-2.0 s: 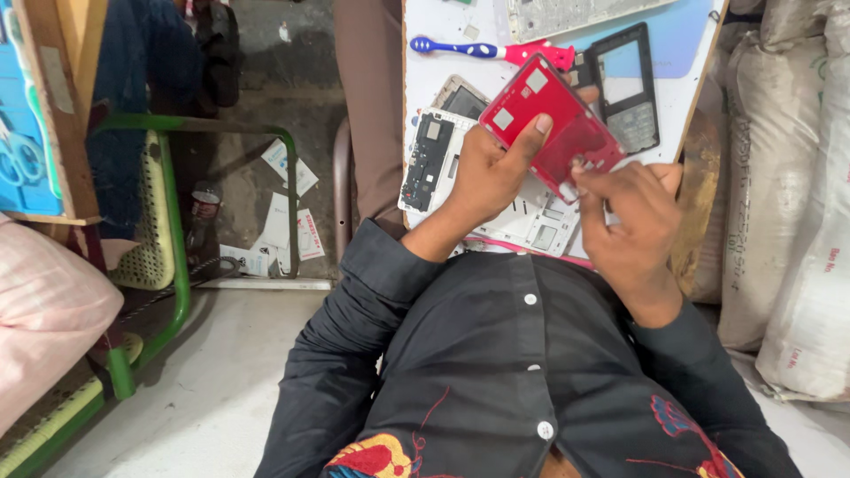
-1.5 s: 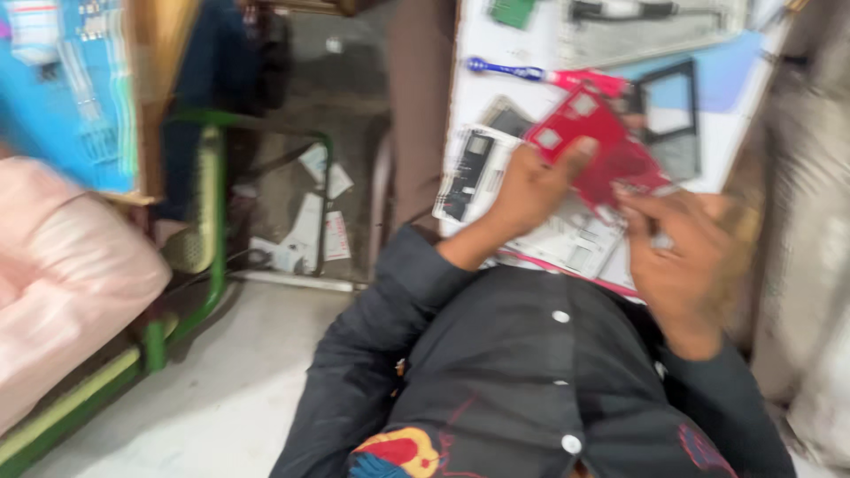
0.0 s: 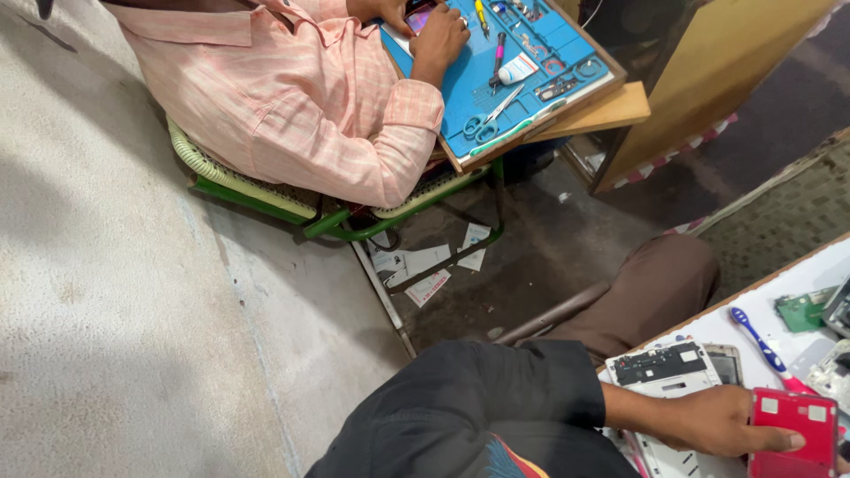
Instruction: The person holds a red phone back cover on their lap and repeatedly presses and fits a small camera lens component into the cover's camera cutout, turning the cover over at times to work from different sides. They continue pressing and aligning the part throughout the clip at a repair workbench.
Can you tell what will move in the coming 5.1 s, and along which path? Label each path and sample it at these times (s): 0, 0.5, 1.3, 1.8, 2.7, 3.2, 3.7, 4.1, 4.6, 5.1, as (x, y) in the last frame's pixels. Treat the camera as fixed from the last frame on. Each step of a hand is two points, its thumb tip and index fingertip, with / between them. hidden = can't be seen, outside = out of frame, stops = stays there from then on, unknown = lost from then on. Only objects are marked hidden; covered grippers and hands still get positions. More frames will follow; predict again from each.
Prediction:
red phone back cover: (794, 442) (797, 443) (800, 460) (797, 459) (796, 455) (797, 454) (800, 450) stops
left hand: (815, 443)/(814, 449) (804, 444)/(806, 449) (804, 449)/(820, 455) (800, 446)/(816, 449) (798, 439)/(810, 450) (803, 439)/(820, 452) (806, 436)/(825, 448) (806, 437)/(826, 450) (808, 436)/(832, 450) (810, 435)/(837, 442)

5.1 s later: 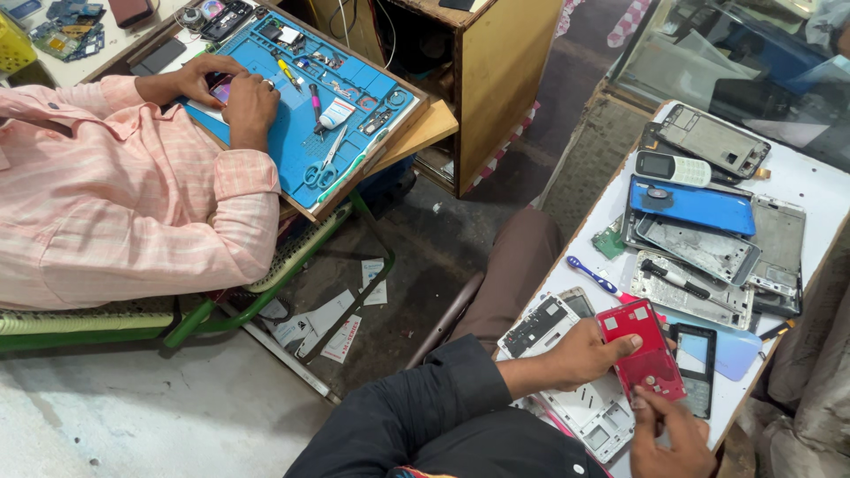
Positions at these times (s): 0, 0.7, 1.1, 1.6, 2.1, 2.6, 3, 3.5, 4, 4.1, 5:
red phone back cover: (640, 353) (641, 353) (641, 353) (641, 354) (641, 352) (640, 352) (641, 352) (639, 351) (634, 371) stops
left hand: (639, 340)/(658, 337) (639, 341)/(654, 341) (640, 341)/(657, 339) (639, 339)/(656, 339) (639, 340)/(656, 340) (639, 339)/(655, 337) (639, 338)/(654, 338) (639, 338)/(649, 335) (631, 369)/(638, 380) (633, 368)/(639, 379) (634, 361)/(649, 360)
right hand: (636, 402)/(640, 392) (641, 403)/(643, 390) (641, 402)/(645, 390) (645, 401)/(650, 391) (643, 404)/(648, 397) (633, 403)/(637, 392) (635, 401)/(638, 392) (630, 401)/(634, 390) (628, 430)/(632, 420) (629, 429)/(632, 421) (648, 434)/(646, 419)

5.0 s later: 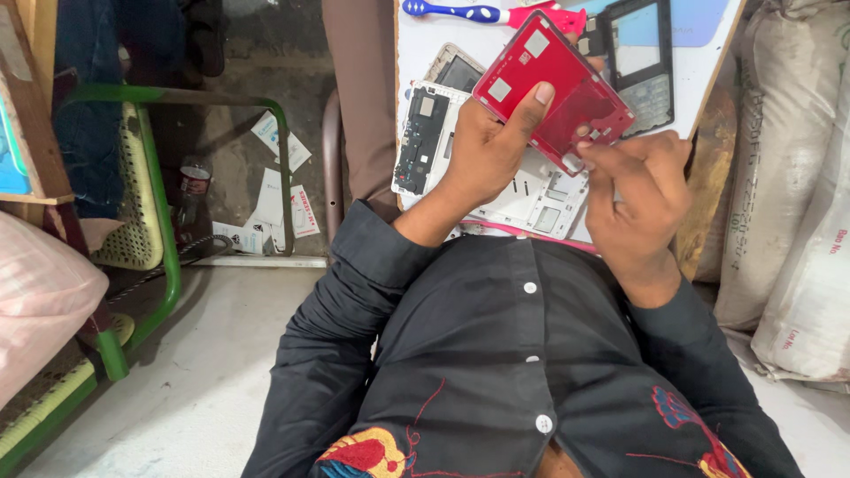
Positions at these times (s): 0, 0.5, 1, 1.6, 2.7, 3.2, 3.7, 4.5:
left hand: (546, 90)/(568, 69) (545, 88)/(568, 71) (546, 82)/(572, 64) (544, 83)/(569, 66) (543, 85)/(561, 60) (542, 84)/(563, 60) (540, 81)/(559, 50) (542, 81)/(563, 51)

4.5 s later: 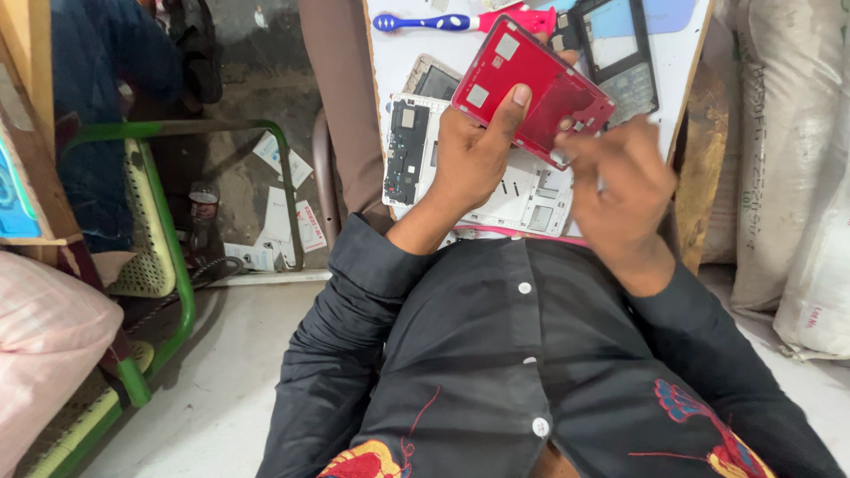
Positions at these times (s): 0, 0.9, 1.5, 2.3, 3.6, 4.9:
red phone back cover: (533, 92) (533, 91) (524, 84) (275, 133) (279, 114) (280, 111)
left hand: (522, 89)/(540, 58) (522, 88)/(543, 60) (504, 78)/(519, 36) (270, 116)/(274, 107) (285, 120)/(259, 87) (283, 115)/(269, 92)
right hand: (575, 149)/(566, 140) (567, 146)/(557, 138) (746, 99)/(751, 99) (707, 83)/(702, 73) (710, 34)/(712, 18) (716, 17)/(704, 25)

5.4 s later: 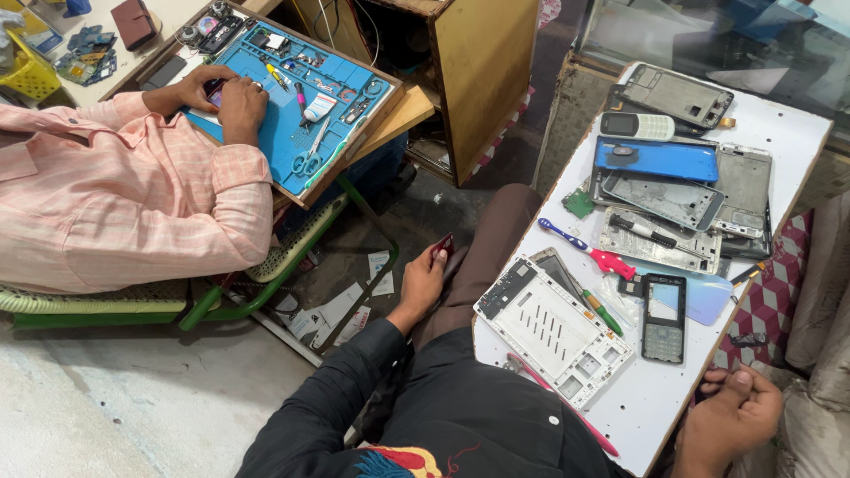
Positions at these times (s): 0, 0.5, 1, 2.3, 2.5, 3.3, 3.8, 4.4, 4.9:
red phone back cover: (442, 246) (447, 247) (444, 249) (458, 257) (458, 257) (446, 256) (444, 255) (446, 255) (439, 252)
left hand: (444, 246)/(444, 238) (448, 247)/(448, 238) (447, 246)/(445, 241) (452, 260)/(466, 241) (451, 260)/(464, 242) (448, 253)/(456, 238) (448, 252)/(452, 240) (450, 252)/(454, 240) (441, 251)/(443, 237)

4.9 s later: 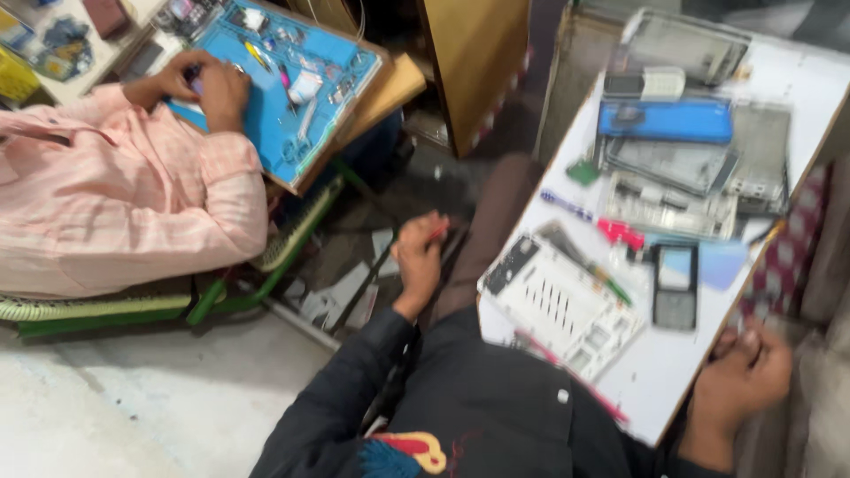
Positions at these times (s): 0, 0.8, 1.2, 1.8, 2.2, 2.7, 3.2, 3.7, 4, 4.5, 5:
red phone back cover: (438, 231) (608, 265) (646, 299) (624, 322) (614, 332) (612, 328) (621, 331) stops
small thin metal piece: hidden hidden (669, 335) (652, 326) (653, 327) (655, 323) (647, 323) (653, 325) hidden hidden hidden
left hand: (441, 230)/(442, 216) (568, 262)/(576, 253) (599, 325)/(604, 297) (602, 344)/(616, 337) (607, 356)/(613, 350) (622, 344)/(635, 331) (629, 351)/(636, 338) (628, 351)/(635, 342) (629, 356)/(634, 344) (627, 372)/(628, 350) (617, 345)/(633, 337)
right hand: (748, 333)/(742, 327) (717, 355)/(725, 363) (672, 333)/(681, 336) (652, 329)/(665, 328) (656, 337)/(667, 328) (660, 332)/(672, 330) (652, 331)/(658, 328) (652, 332)/(656, 330) (652, 331)/(656, 324) (654, 336)/(652, 329) (652, 347)/(647, 335)

